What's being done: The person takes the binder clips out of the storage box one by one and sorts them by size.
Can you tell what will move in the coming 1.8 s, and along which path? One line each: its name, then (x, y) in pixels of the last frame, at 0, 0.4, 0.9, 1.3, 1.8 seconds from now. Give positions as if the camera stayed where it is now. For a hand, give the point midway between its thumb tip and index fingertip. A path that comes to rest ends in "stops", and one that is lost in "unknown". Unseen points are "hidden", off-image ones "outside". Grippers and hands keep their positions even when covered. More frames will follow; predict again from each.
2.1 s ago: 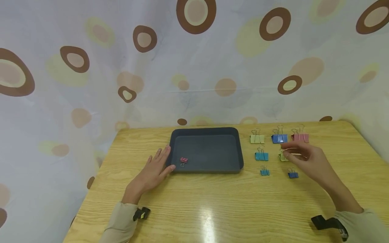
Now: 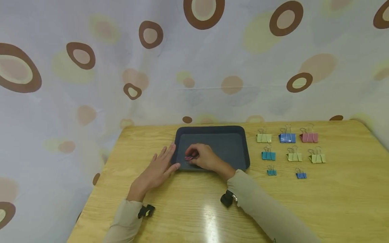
small pink binder clip: (188, 159) (189, 158) (190, 153) (196, 150) (206, 148)
right hand: (193, 158) (192, 156) (194, 151) (201, 147) (210, 147)

